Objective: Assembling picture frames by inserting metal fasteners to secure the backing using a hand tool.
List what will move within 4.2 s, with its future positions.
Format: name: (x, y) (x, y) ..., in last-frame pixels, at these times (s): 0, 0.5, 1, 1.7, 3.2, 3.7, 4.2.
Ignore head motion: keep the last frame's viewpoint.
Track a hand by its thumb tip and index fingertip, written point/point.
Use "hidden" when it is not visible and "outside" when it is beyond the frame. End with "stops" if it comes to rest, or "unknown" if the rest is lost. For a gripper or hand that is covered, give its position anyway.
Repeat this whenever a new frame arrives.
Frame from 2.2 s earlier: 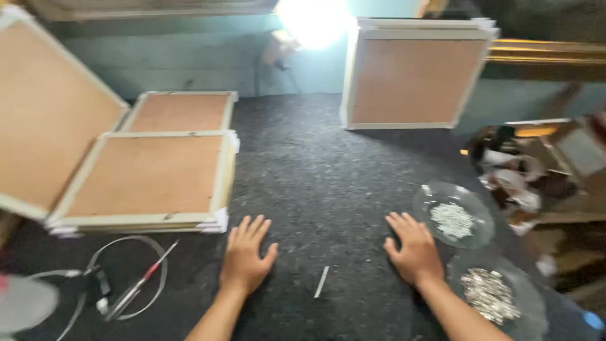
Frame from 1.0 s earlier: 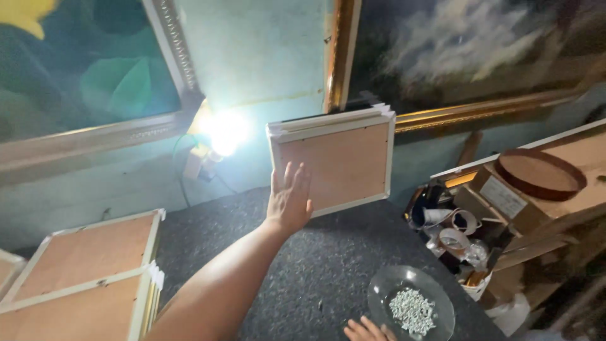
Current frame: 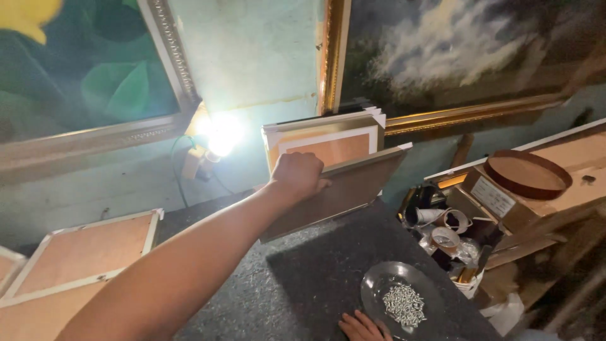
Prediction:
white picture frame with brown backing: (336, 194) (242, 328) outside stops
left hand: (330, 184)/(310, 178) (196, 323)/outside outside outside outside outside outside
right hand: (345, 333)/(338, 320) outside/(338, 334) outside/(336, 339) outside/(332, 331) outside outside outside

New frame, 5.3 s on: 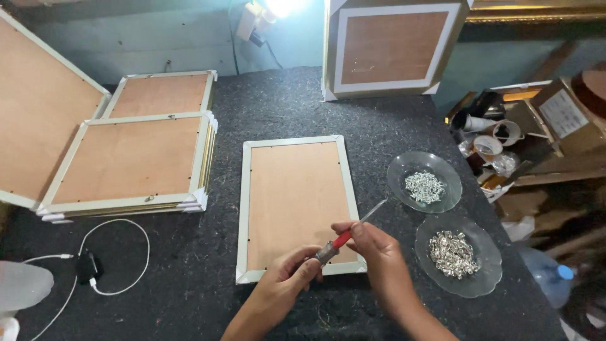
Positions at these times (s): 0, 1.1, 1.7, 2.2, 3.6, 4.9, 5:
screwdriver with clear handle and red collar: (345, 238) (474, 261) (464, 248) (456, 231) (437, 207) (409, 237) (404, 237)
small metal hanger fastener: hidden hidden (428, 242) (394, 232) (393, 209) (374, 231) (373, 232)
left hand: (317, 260)/(332, 254) (377, 282)/(380, 284) (382, 255)/(383, 251) (391, 236)/(394, 237) (391, 212)/(389, 211) (372, 236)/(374, 235) (371, 237)/(372, 239)
right hand: (355, 226)/(333, 228) (465, 265)/(473, 278) (435, 243)/(431, 246) (429, 231)/(420, 235) (412, 208)/(405, 217) (379, 233)/(377, 235) (378, 233)/(378, 240)

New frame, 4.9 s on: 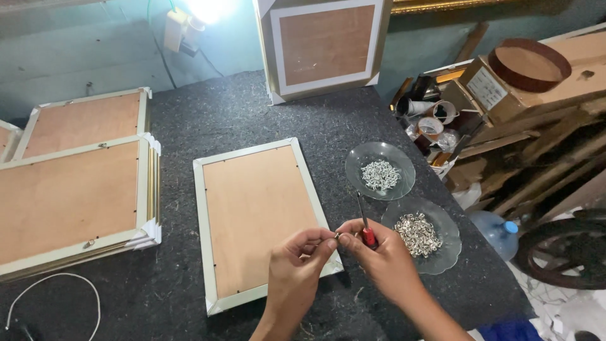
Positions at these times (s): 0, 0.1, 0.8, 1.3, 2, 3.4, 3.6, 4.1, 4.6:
screwdriver with clear handle and red collar: (369, 236) (365, 236) (342, 222) (329, 233) (322, 233) (344, 214) (348, 216) (340, 213) (338, 211)
small metal hanger fastener: (336, 235) (335, 237) (308, 230) (279, 211) (270, 206) (307, 213) (321, 219) (323, 224) (322, 224)
left hand: (335, 241)/(336, 240) (334, 242)/(335, 244) (306, 232)/(308, 233) (277, 215)/(277, 215) (269, 212)/(270, 211) (305, 215)/(308, 215) (317, 222)/(321, 221) stops
right hand: (341, 236)/(340, 238) (340, 237)/(342, 242) (346, 242)/(345, 225) (345, 255)/(332, 224) (340, 255)/(325, 225) (373, 231)/(363, 210) (374, 228)/(357, 211) (357, 209)/(343, 210) (344, 201)/(349, 207)

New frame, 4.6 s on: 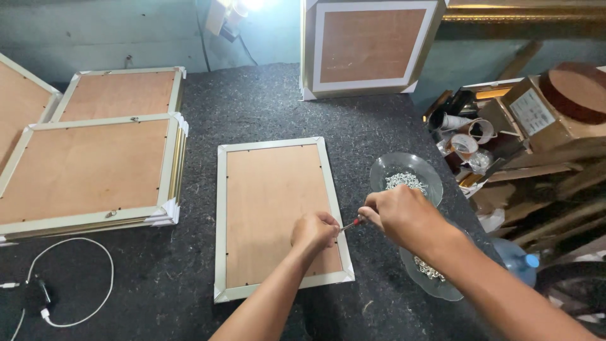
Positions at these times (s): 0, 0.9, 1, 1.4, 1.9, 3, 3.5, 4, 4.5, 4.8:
right hand: (367, 211)/(370, 218) (366, 204)/(389, 204) (378, 215)/(369, 198) (363, 198)/(380, 206) (364, 204)/(371, 211) (367, 203)/(373, 213) (366, 204)/(373, 213) (363, 197)/(366, 205) (369, 208)/(373, 216) (383, 214)/(367, 212)

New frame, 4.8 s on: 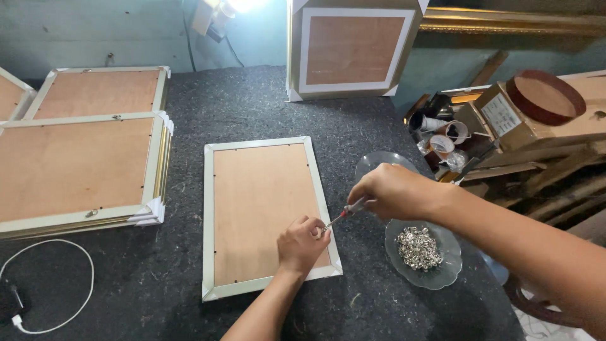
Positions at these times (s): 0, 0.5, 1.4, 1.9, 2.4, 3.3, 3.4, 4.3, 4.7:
right hand: (366, 205)/(351, 204) (359, 197)/(351, 201) (354, 204)/(341, 195) (369, 200)/(349, 193) (375, 198)/(348, 197) (341, 199)/(353, 197) (339, 198)/(350, 194) (342, 208)/(338, 208) (360, 187)/(339, 202)

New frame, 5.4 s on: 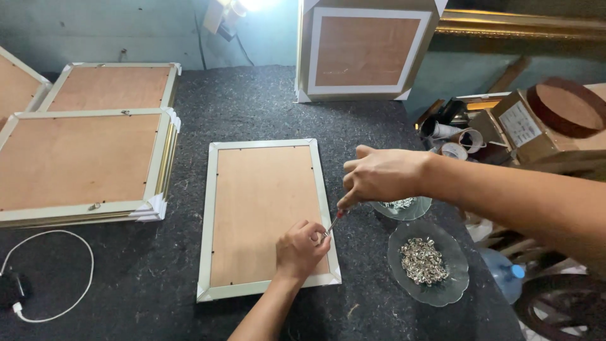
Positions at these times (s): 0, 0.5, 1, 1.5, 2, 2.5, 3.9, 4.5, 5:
right hand: (359, 198)/(354, 209) (366, 200)/(346, 192) (334, 198)/(347, 199) (338, 209)/(340, 209) (337, 220)/(345, 217) (355, 193)/(347, 211) (348, 205)/(342, 214) (357, 210)/(340, 203) (333, 200)/(342, 199)

